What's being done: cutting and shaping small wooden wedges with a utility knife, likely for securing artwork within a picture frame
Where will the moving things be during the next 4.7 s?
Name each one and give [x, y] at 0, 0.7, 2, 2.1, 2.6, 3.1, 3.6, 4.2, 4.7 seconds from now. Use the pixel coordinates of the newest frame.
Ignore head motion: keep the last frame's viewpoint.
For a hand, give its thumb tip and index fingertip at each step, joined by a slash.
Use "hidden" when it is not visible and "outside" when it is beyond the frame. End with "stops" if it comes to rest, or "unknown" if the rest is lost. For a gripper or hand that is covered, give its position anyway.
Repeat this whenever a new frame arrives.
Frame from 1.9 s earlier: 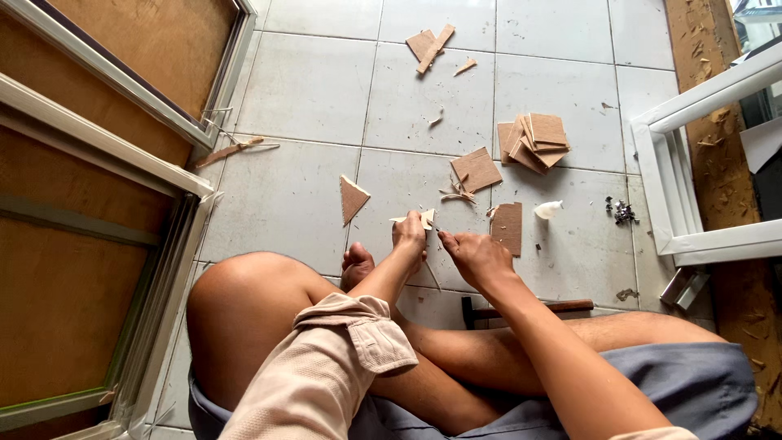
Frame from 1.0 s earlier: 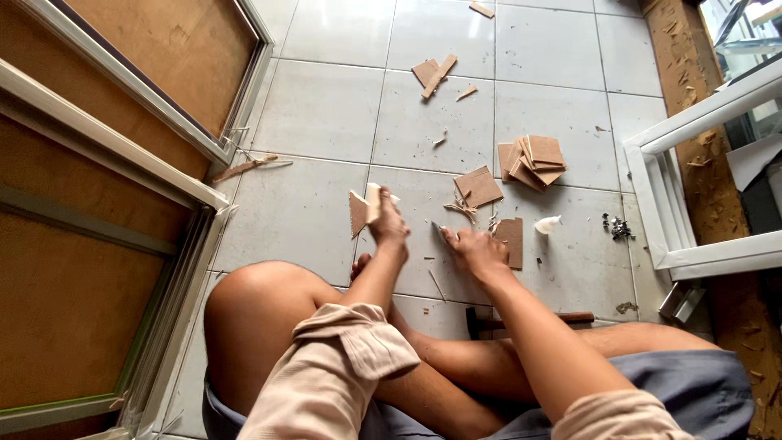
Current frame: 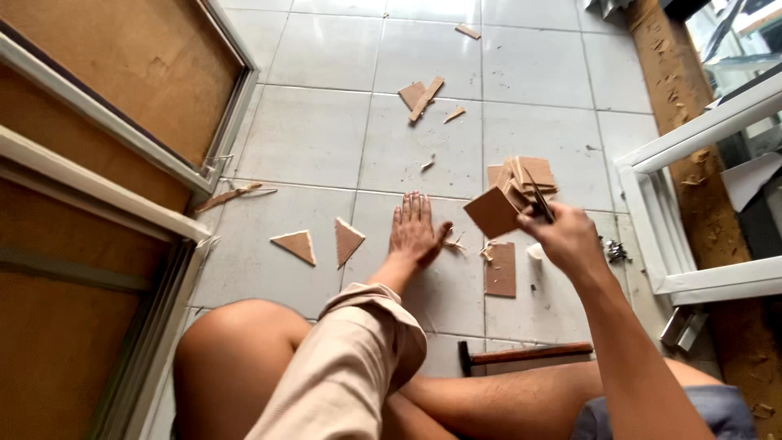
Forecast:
utility knife: [541, 204] [481, 214] [427, 222] [426, 226] [433, 243] [448, 283] [467, 261] [436, 214] [436, 214]
square plywood piece: [492, 213] [430, 247] [425, 223] [430, 224] [433, 231] [434, 238] [441, 219] [430, 215] [430, 214]
clump of wood shavings: [456, 244] [511, 305] stops
left hand: [450, 221]/[427, 199] [399, 262]/[404, 250] [418, 250]/[414, 242] [417, 250]/[414, 240] [416, 250]/[414, 237] [421, 251]/[413, 247] [427, 211]/[424, 211] [425, 239]/[421, 237] [425, 241]/[420, 233]
right hand: [512, 224]/[524, 226] [468, 217]/[475, 239] [425, 232]/[437, 239] [423, 234]/[436, 240] [425, 254]/[436, 267] [447, 296]/[457, 310] [460, 270]/[461, 290] [429, 223]/[437, 233] [430, 223]/[441, 232]

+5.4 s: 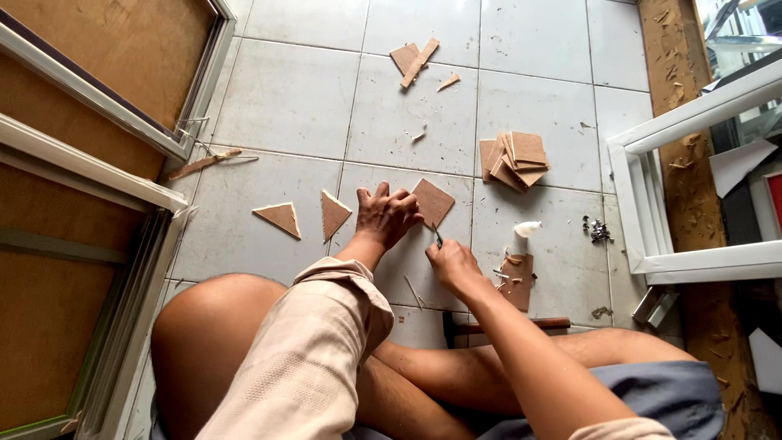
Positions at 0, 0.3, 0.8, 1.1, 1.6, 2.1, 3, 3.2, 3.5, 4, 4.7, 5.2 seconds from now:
utility knife: [436, 237] [436, 262] [505, 226] [472, 242] [472, 230] [497, 226] [495, 228] [507, 222] [485, 222] [429, 251] [476, 236] [475, 228]
square plywood piece: [431, 203] [428, 203] [436, 235] [442, 255] [444, 236] hidden hidden hidden hidden hidden hidden hidden
triangular wooden wedge: hidden hidden hidden hidden hidden [439, 213] [459, 241] [439, 239] [436, 232] [411, 246] [433, 236] [429, 230]
blunt-cornered wooden wedge: hidden hidden hidden hidden hidden [472, 238] [473, 261] [468, 252] stops
left hand: [418, 216]/[412, 211] [416, 215]/[407, 209] [431, 209]/[435, 207] [434, 236]/[433, 234] [430, 238]/[431, 235] [433, 212]/[435, 211] [454, 236]/[459, 234] [436, 231]/[437, 234] [433, 227]/[436, 235] [408, 255]/[406, 252] [410, 201]/[422, 237] [444, 222]/[431, 243]
right hand: [430, 246]/[437, 263] [432, 270]/[440, 285] [471, 235]/[486, 217] [452, 256]/[458, 261] [451, 235]/[463, 235] [471, 230]/[476, 237] [478, 224]/[474, 220] [480, 221]/[486, 225] [480, 217]/[471, 229] [434, 251]/[438, 271] [455, 234]/[456, 251] [463, 219]/[449, 237]

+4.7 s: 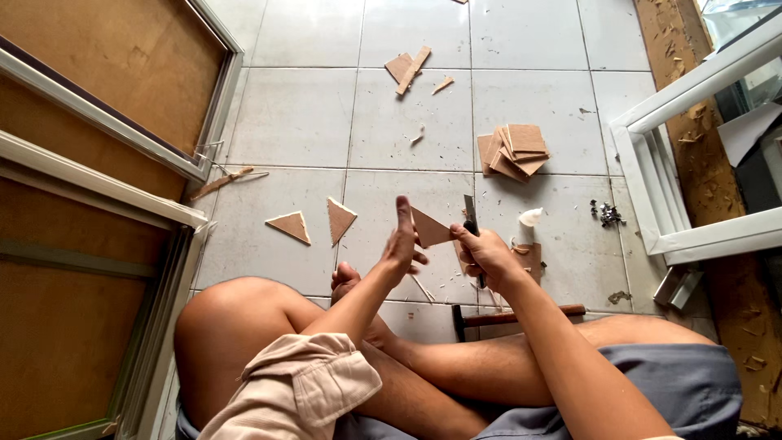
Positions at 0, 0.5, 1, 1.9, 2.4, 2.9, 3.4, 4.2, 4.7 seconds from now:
utility knife: [470, 224] [468, 215] [440, 240] [422, 248] [434, 244] [425, 251] [423, 235] [470, 211] [475, 206]
triangular wooden wedge: [429, 227] [423, 220] [398, 227] [404, 231] [403, 233] [402, 233] [403, 233] [427, 226] [430, 203]
left hand: [400, 194]/[421, 231] [436, 212]/[426, 233] [392, 218]/[406, 238] [401, 230]/[414, 245] [403, 230]/[412, 247] [401, 229]/[411, 247] [398, 229]/[407, 247] [429, 225]/[420, 239] [436, 209]/[422, 203]
right hand: [449, 223]/[453, 240] [455, 207]/[444, 227] [437, 245]/[439, 244] [427, 250]/[447, 272] [436, 243]/[450, 267] [428, 251]/[443, 276] [429, 231]/[438, 249] [466, 210]/[459, 237] [462, 210]/[467, 230]

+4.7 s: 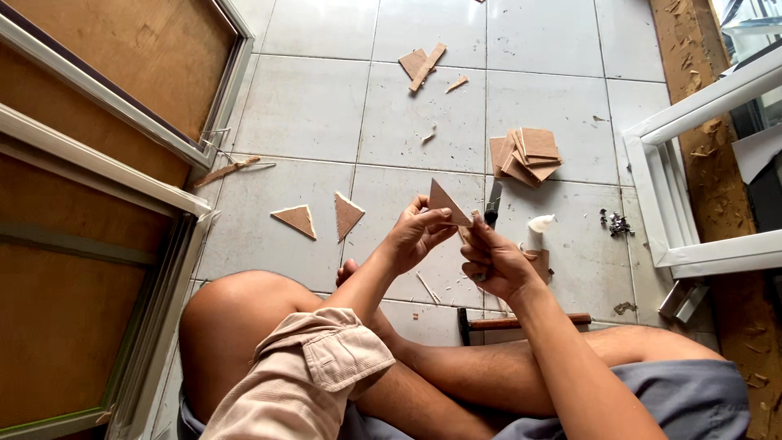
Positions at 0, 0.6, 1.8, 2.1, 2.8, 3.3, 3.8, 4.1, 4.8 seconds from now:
utility knife: [491, 210] [478, 218] [441, 250] [442, 250] [440, 252] [431, 245] [433, 234] [433, 240] [440, 236]
triangular wooden wedge: [445, 205] [444, 216] [418, 231] [419, 231] [419, 232] [417, 231] [419, 231] [417, 232] [397, 214]
left hand: [451, 212]/[436, 205] [446, 220]/[439, 213] [413, 230]/[421, 241] [413, 231]/[421, 241] [413, 232]/[421, 242] [414, 232]/[420, 243] [416, 228]/[421, 239] [418, 230]/[419, 245] [390, 208]/[405, 227]
right hand: [477, 214]/[482, 235] [461, 225]/[464, 239] [444, 251]/[464, 280] [445, 250]/[465, 280] [442, 251]/[456, 283] [436, 247]/[451, 278] [440, 232]/[453, 256] [441, 239]/[452, 271] [441, 232]/[460, 261]

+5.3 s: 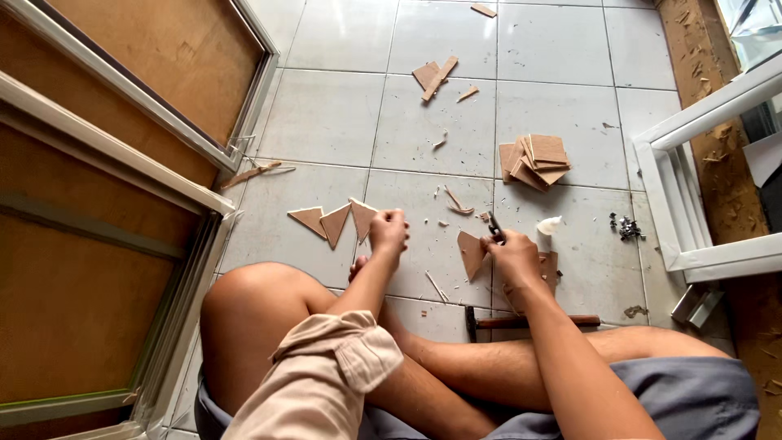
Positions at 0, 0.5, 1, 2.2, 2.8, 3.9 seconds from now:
utility knife: [495, 229] [496, 221] [487, 220] [448, 252] [486, 216] [438, 245]
blunt-cornered wooden wedge: [472, 252] [461, 229] [445, 226] [425, 237] [462, 223] [422, 228]
left hand: [401, 215]/[404, 218] [445, 239]/[448, 233] [427, 207]/[435, 224] [424, 236]/[424, 246] [470, 240]/[458, 248] [418, 228]/[419, 235]
right hand: [481, 239]/[489, 242] [477, 219]/[475, 231] [458, 232]/[467, 230] [452, 251]/[467, 277] [468, 223]/[470, 228] [444, 246]/[449, 261]

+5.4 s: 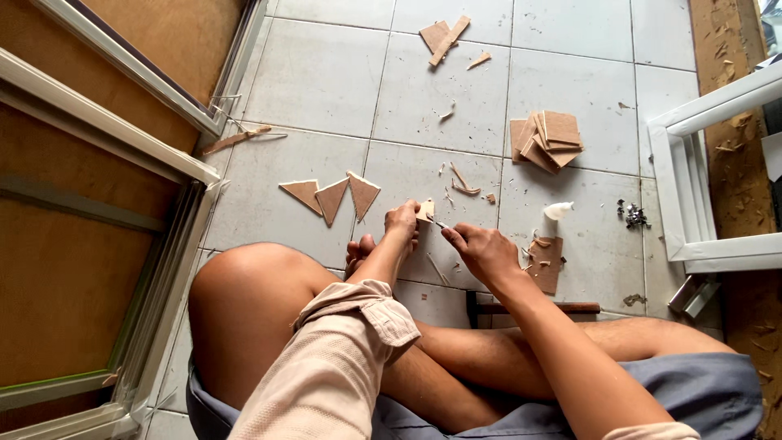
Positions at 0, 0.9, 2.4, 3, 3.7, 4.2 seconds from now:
utility knife: [440, 225] [445, 214] [483, 209] [451, 235] [444, 238] [444, 237]
blunt-cornered wooden wedge: [425, 210] [421, 201] [453, 229] [417, 212] stops
left hand: [418, 210]/[419, 217] [412, 192]/[415, 214] [471, 199]/[457, 231] [417, 205]/[419, 223] [422, 210]/[427, 224] [423, 210]/[425, 224]
right hand: [448, 228]/[455, 247] [446, 218]/[456, 226] [466, 224]/[467, 227] [455, 235]/[468, 266] [449, 240]/[463, 266] [448, 238]/[462, 267]

